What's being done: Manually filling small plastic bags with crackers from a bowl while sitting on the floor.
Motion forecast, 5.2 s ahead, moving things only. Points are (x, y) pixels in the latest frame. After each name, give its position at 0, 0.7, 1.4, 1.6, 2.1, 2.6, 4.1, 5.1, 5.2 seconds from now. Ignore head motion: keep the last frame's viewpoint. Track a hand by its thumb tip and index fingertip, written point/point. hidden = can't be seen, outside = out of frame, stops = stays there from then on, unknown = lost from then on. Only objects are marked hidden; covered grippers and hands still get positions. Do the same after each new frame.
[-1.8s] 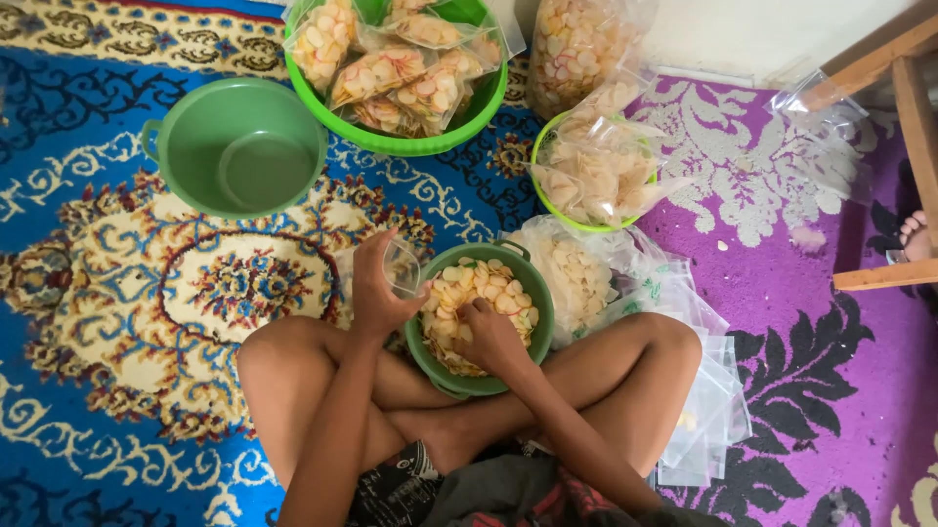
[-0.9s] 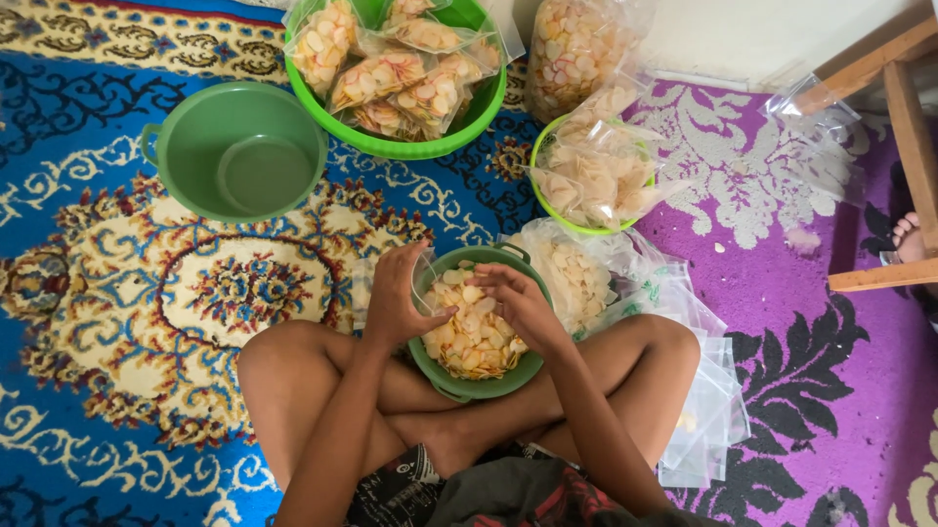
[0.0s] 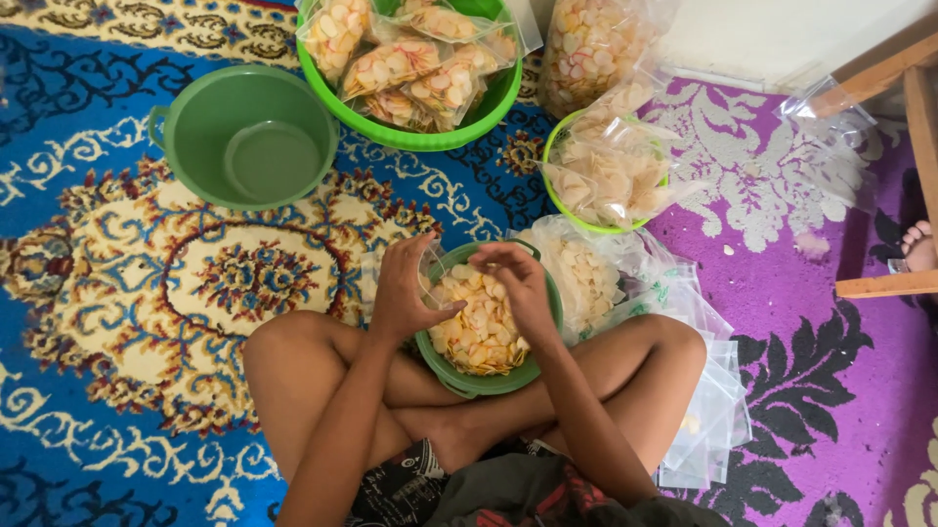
small clear plastic bag: (428, 275) (414, 269) (418, 269) (418, 268) (419, 269) (417, 269) (395, 257) (403, 261) (405, 261)
left hand: (471, 306)/(435, 234) (456, 294)/(418, 227) (459, 294)/(423, 228) (457, 293)/(422, 229) (459, 292)/(424, 229) (458, 294)/(422, 230) (438, 268)/(384, 216) (445, 274)/(397, 219) (445, 272)/(399, 219)
right hand: (495, 271)/(482, 248) (496, 334)/(501, 299) (502, 325)/(491, 307) (501, 317)/(495, 303) (519, 295)/(491, 291) (535, 286)/(494, 285) (463, 315)/(451, 306) (482, 342)/(467, 322) (477, 359)/(466, 348)

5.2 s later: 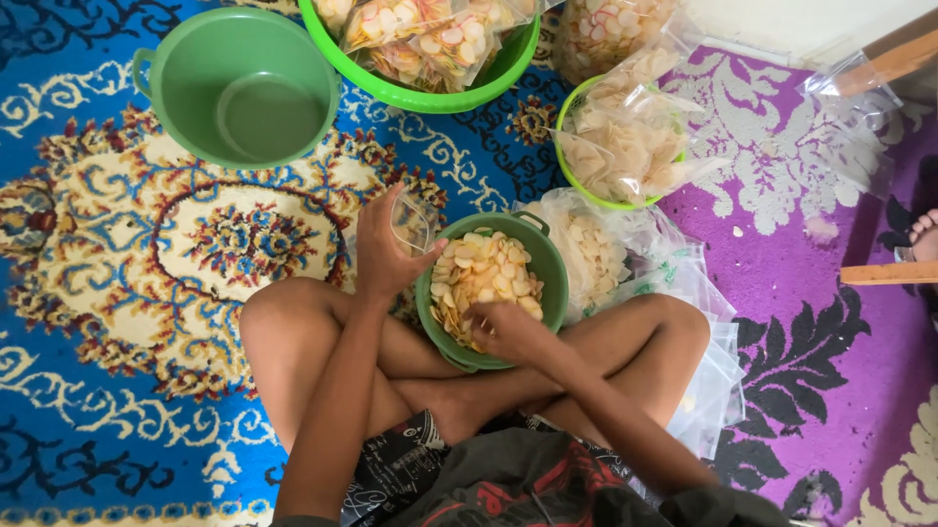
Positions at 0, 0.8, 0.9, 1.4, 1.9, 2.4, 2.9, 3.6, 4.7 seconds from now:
small clear plastic bag: (407, 227) (409, 227) (410, 228) (410, 231) (406, 230) (412, 236) (434, 252) (437, 258) (426, 256)
left hand: (449, 241)/(403, 182) (452, 245)/(407, 184) (454, 247)/(406, 186) (450, 245)/(408, 187) (447, 247)/(405, 189) (450, 253)/(413, 192) (472, 285)/(443, 204) (471, 284)/(449, 210) (466, 277)/(431, 207)
right hand: (478, 332)/(467, 319) (452, 328)/(441, 303) (452, 327)/(446, 309) (445, 333)/(448, 323) (474, 300)/(458, 307) (510, 279)/(477, 262) (520, 268)/(492, 228) (490, 265)/(460, 216) (488, 275)/(489, 248)

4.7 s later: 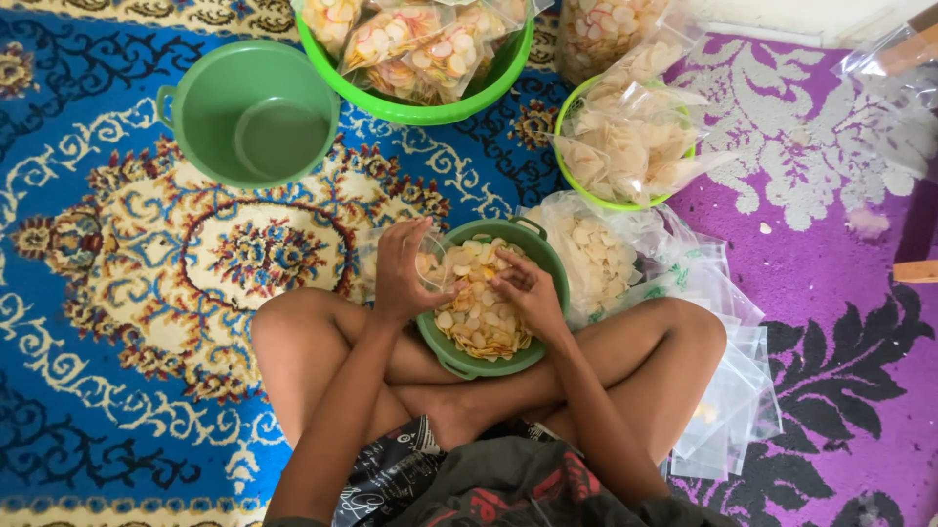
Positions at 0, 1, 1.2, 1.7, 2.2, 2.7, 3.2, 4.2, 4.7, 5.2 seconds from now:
small clear plastic bag: (428, 265) (430, 263) (429, 264) (429, 265) (422, 258) (421, 256) (443, 269) (410, 252) (418, 256) (423, 262)
small green bowl of crackers: (491, 297) (491, 297) (491, 297) (491, 297) (491, 297) (491, 297) (491, 297) (491, 301) (484, 315) (489, 318)
left hand: (469, 285)/(430, 218) (468, 283)/(433, 219) (467, 285)/(434, 218) (467, 285)/(433, 218) (464, 271)/(426, 209) (463, 270)/(425, 209) (481, 298)/(451, 221) (454, 270)/(405, 204) (459, 276)/(421, 209) (461, 282)/(427, 215)
right hand: (495, 282)/(497, 255) (502, 276)/(499, 264) (522, 270)/(514, 280) (524, 272)/(514, 250) (444, 294)/(467, 284) (485, 301)/(486, 284) (477, 269)/(492, 245) (517, 248)/(499, 225) (510, 263)/(500, 234) (479, 284)/(475, 269)

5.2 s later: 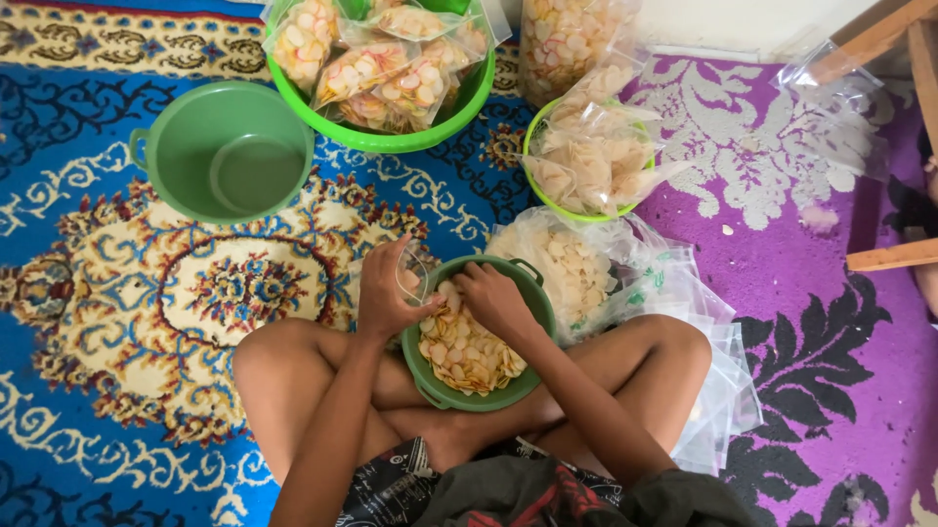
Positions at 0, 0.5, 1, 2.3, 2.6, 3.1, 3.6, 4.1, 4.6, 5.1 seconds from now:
left hand: (447, 296)/(409, 233) (443, 291)/(407, 230) (444, 292)/(412, 235) (458, 304)/(419, 240) (456, 303)/(418, 242) (458, 304)/(423, 244) stops
right hand: (466, 298)/(460, 283) (487, 298)/(485, 291) (494, 298)/(489, 294) (489, 326)/(497, 297) (496, 314)/(492, 300) (501, 307)/(505, 291) (458, 291)/(455, 270) (470, 310)/(470, 289) (487, 291)/(487, 284) (486, 296)/(478, 291)

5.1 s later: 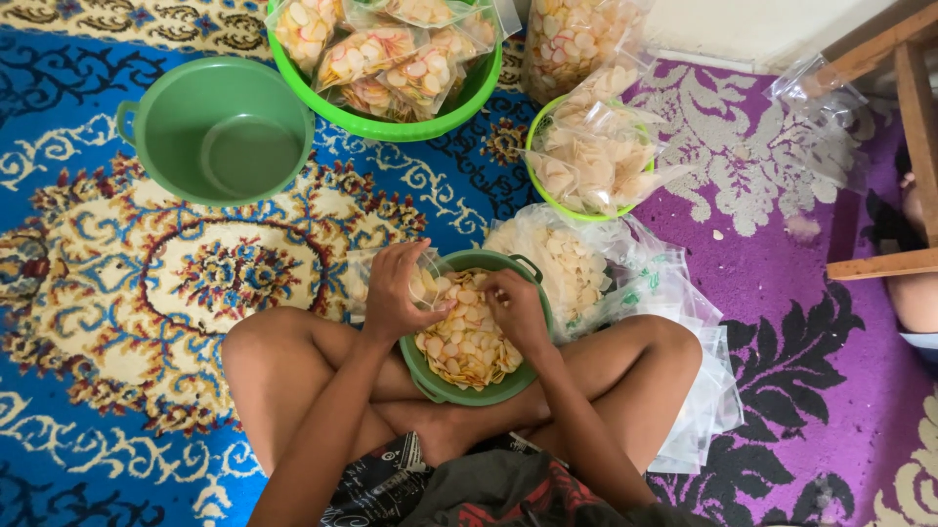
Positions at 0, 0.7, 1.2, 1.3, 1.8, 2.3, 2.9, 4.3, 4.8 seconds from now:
right hand: (486, 294)/(479, 288) (474, 299)/(477, 293) (451, 287)/(447, 278) (452, 290)/(446, 277) (475, 309)/(480, 294) (469, 302)/(477, 297) (481, 283)/(479, 274) (469, 290)/(464, 266) (459, 299)/(462, 293)

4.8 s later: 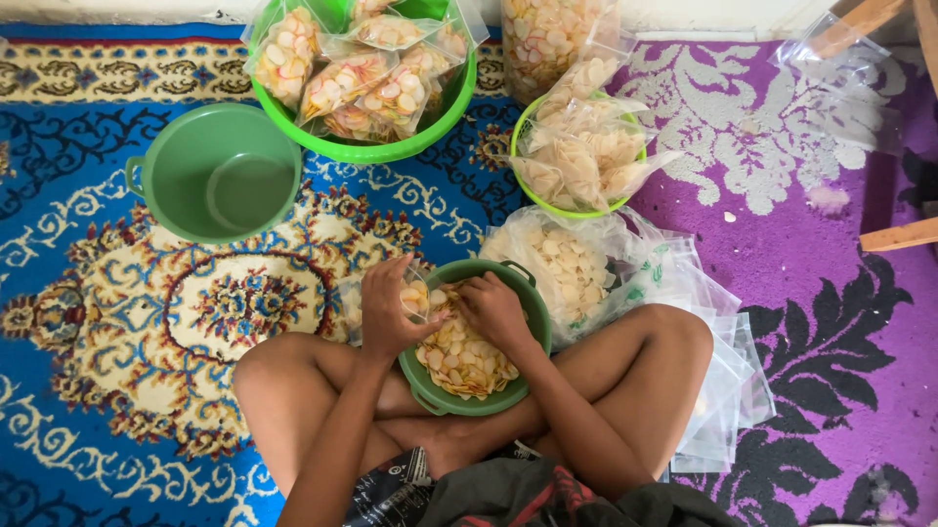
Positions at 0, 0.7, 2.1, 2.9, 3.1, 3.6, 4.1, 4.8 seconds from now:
right hand: (460, 304)/(462, 298) (455, 290)/(459, 291) (469, 277)/(464, 268) (487, 299)/(490, 296) (468, 283)/(471, 270) (497, 283)/(500, 270) (497, 287)/(493, 286) (442, 308)/(433, 276)

